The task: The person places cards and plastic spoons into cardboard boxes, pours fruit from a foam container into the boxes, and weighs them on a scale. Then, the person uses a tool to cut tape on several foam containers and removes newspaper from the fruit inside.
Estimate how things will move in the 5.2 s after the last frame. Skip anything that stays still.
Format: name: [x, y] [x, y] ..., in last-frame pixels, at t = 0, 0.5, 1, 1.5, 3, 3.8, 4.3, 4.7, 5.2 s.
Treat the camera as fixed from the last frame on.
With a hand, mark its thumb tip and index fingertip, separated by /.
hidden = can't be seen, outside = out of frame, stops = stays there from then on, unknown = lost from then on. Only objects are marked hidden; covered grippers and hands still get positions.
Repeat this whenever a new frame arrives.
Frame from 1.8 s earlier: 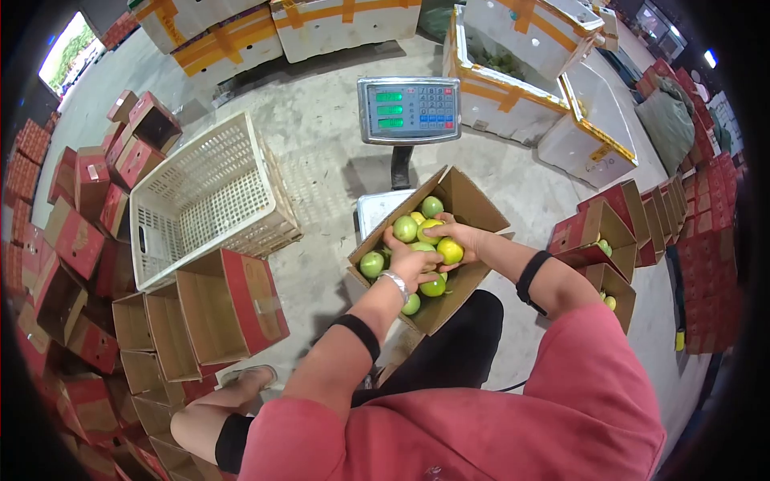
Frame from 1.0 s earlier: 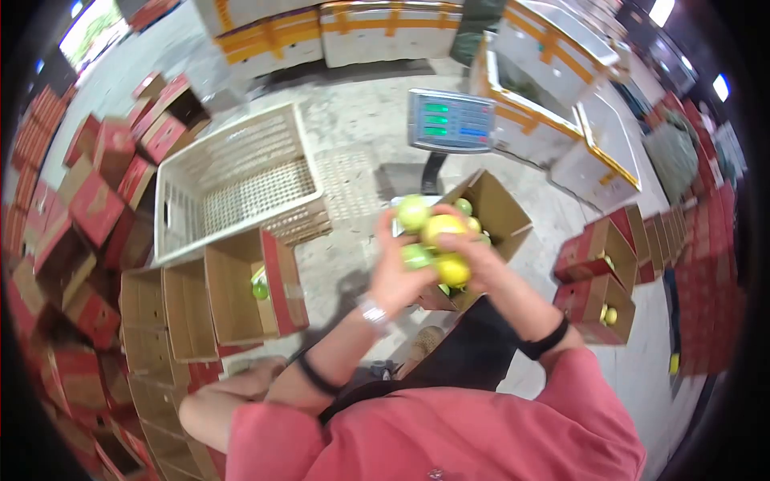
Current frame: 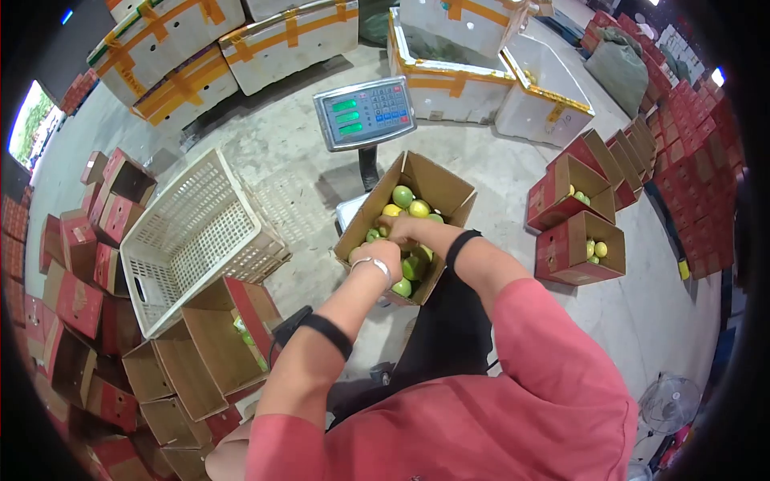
red cardboard box of fruit: [407, 226] [407, 226] [407, 226] [407, 226] [401, 225] [536, 277] [538, 275] [595, 240] [595, 240]
pair of green and yellow fruit: hidden [386, 242] [385, 235] [262, 323] hidden hidden hidden hidden hidden
handful of pale green fruit: hidden [421, 221] [416, 224] [401, 275] hidden hidden hidden hidden hidden
left hand: [399, 276]/[389, 250] [411, 284]/[398, 247] [420, 271]/[399, 250] [231, 341]/[260, 307] [396, 264]/[386, 270] [578, 314]/[578, 272] [358, 341]/[344, 304] [362, 345]/[358, 321] [370, 347]/[366, 322]
right hand: [384, 251]/[381, 223] [429, 231]/[409, 223] [428, 239]/[415, 224] [416, 278]/[375, 249] [466, 204]/[464, 217] [574, 320]/[571, 313] [574, 318]/[571, 312] [608, 361]/[606, 357] [610, 385]/[607, 383]

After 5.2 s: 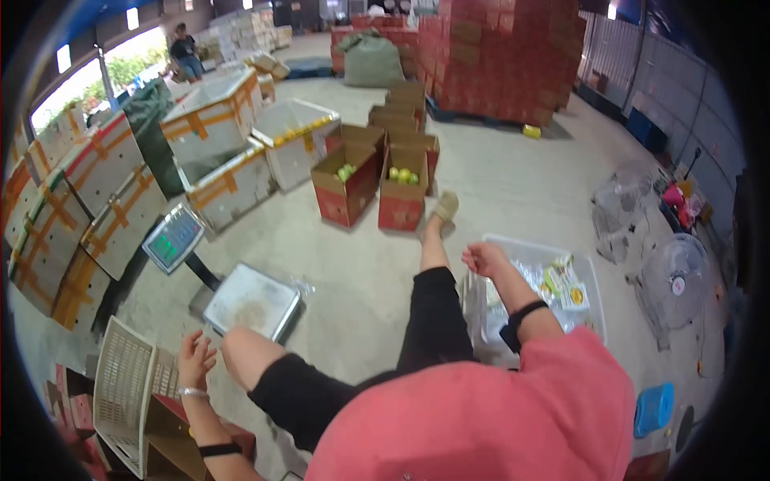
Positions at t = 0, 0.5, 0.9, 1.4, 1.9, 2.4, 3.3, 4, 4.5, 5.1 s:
curved knife: hidden hidden hidden hidden hidden hidden [24, 214] [24, 214] [22, 212] [32, 182]
left hand: [205, 341]/[201, 332] [221, 328]/[214, 315] [209, 365]/[205, 361] [194, 302]/[192, 300] [24, 154]/[35, 143] unknown
right hand: [470, 244]/[468, 246] [392, 223]/[386, 221] [367, 260]/[353, 250] [269, 252]/[267, 248] [170, 250]/[177, 259] [178, 202]/[189, 209] [80, 152]/[84, 155] [23, 192]/[26, 194] [23, 220]/[26, 214] [33, 185]/[35, 189]

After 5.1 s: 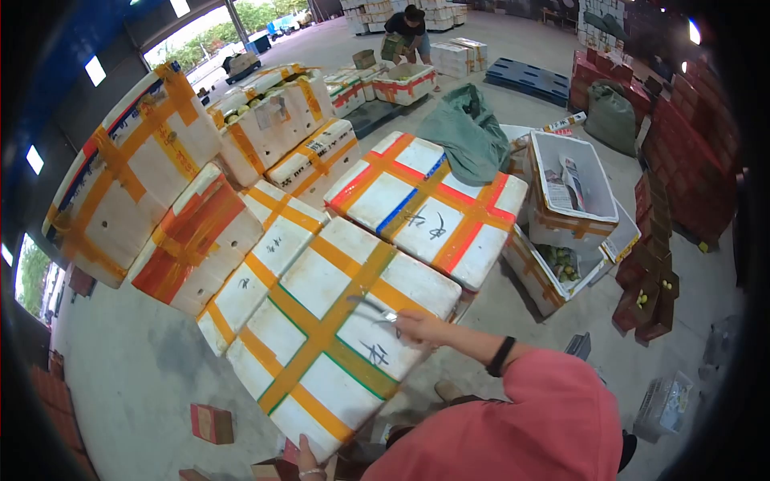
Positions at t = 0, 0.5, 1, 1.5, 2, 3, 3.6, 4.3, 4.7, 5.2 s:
curved knife: [378, 310] [392, 446] [372, 446] [374, 439] [410, 399] [445, 354] [474, 366] [433, 276] [459, 341] [508, 339]
foam container with orange and green tape: [346, 346] [346, 346] [346, 346] [346, 346] [346, 346] [346, 346] [346, 346] [341, 346] [351, 364] [381, 356]
foam lid with orange and green tape: [339, 331] [339, 331] [339, 331] [339, 331] [339, 331] [339, 331] [339, 331] [333, 344] [345, 372] [385, 355]
left hand: [303, 438]/[305, 436] [301, 435]/[311, 437] [302, 437]/[314, 437] [300, 435]/[313, 434] [299, 436]/[315, 438] [299, 436]/[316, 435] [303, 442]/[321, 439] [287, 440]/[308, 438] [271, 448]/[289, 447] [446, 383]/[441, 363]
right hand: [396, 326]/[393, 326] [408, 448]/[408, 439] [387, 447]/[392, 439] [390, 441]/[393, 433] [426, 401]/[426, 395] [447, 360]/[433, 364] [459, 382]/[463, 388] [434, 295]/[443, 285] [460, 360]/[466, 351] [498, 350]/[492, 352]

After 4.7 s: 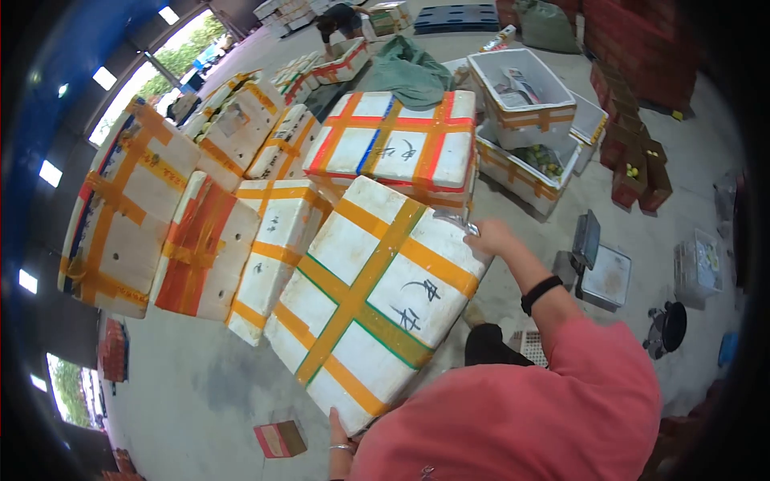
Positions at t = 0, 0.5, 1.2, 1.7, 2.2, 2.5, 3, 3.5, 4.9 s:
curved knife: [460, 224] [505, 215] [447, 203] [457, 167] [366, 149] [349, 177] [347, 186] [354, 167] [312, 172]
foam container with orange and green tape: [380, 307] [407, 282] [402, 285] [399, 279] [396, 286] [403, 309] [400, 302] [398, 296] [397, 295]
foam lid with orange and green tape: [373, 301] [403, 263] [412, 227] [398, 227] [382, 226] [381, 245] [372, 239] [361, 241] [359, 221]
left hand: [330, 407]/[349, 403] [463, 260]/[450, 243] [511, 237]/[506, 233] [512, 224]/[498, 229] [498, 222]/[497, 228] [501, 236]/[501, 237] [484, 224]/[481, 224] [475, 220]/[468, 218] [491, 229]/[458, 228]
right hand: [468, 241]/[471, 234] [501, 226]/[497, 231] [458, 208]/[460, 212] [468, 173]/[470, 175] [378, 145]/[375, 145] [356, 170]/[358, 174] [352, 177]/[356, 180] [358, 158]/[360, 163] [324, 168]/[323, 173]

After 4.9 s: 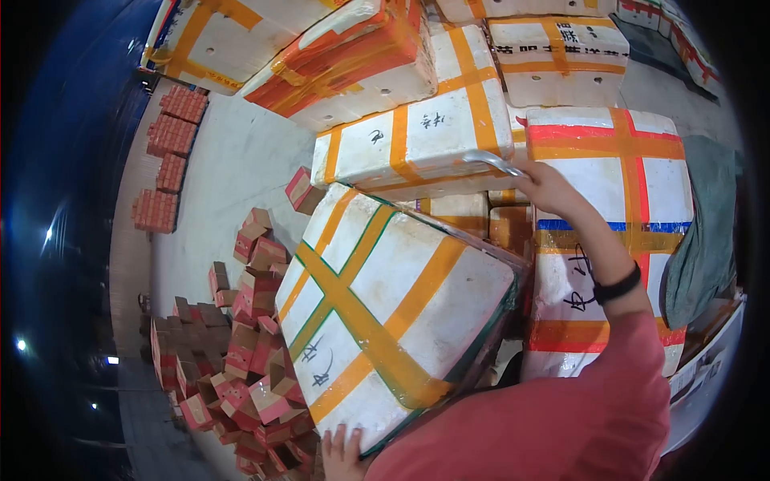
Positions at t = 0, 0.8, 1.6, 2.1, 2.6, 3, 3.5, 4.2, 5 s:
curved knife: [497, 162] [384, 217] hidden hidden [666, 248] [730, 297] [679, 363] [679, 372] [504, 389]
foam lid with orange and green tape: [385, 319] [323, 312] [206, 288] [262, 245] [325, 201] [387, 246] [403, 252] stops
left hand: [369, 453]/[360, 433] [319, 436]/[293, 421] [181, 399]/[176, 390] unknown
right hand: [508, 183]/[506, 179] [397, 211]/[398, 211] [320, 286]/[321, 282] unknown

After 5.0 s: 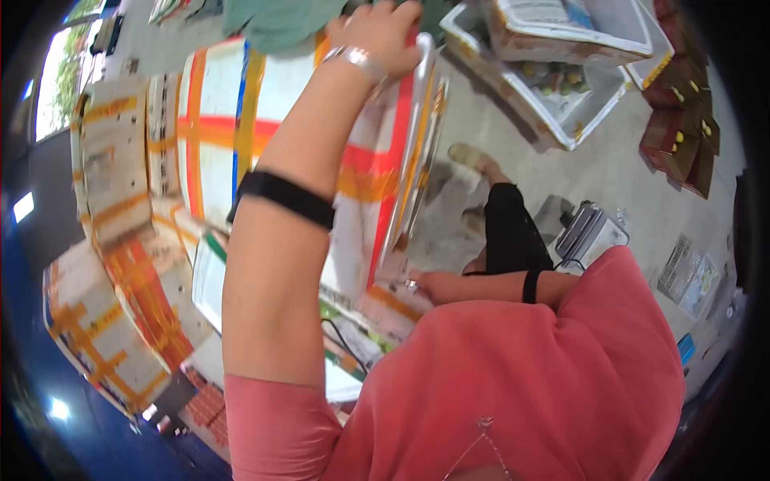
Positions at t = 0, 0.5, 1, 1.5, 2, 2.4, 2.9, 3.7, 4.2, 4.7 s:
curved knife: [403, 284] [492, 191] [226, 269] [294, 283] [228, 267] [218, 236] [179, 225] [184, 40] outside [218, 31]
foam lid with orange, red and blue tape: [289, 150] [289, 150] [287, 146] [286, 165] [284, 161] [277, 165] [271, 151] [266, 127] [220, 138] [247, 136]
left hand: [409, 51]/[413, 22] [362, 294]/[356, 285] [351, 267]/[367, 272] [335, 282]/[356, 286] [335, 283]/[352, 290] [333, 279]/[345, 291] [348, 261]/[360, 274] [436, 250]/[445, 283] [220, 320]/[232, 304] [289, 324]/[297, 302]
right hand: [412, 291]/[412, 287] [510, 221]/[514, 206] [212, 259]/[206, 256] [282, 293]/[274, 279] [224, 279]/[221, 268] [209, 245]/[207, 236] [177, 232]/[175, 221] [179, 31]/[195, 19] outside [227, 24]/[240, 24]

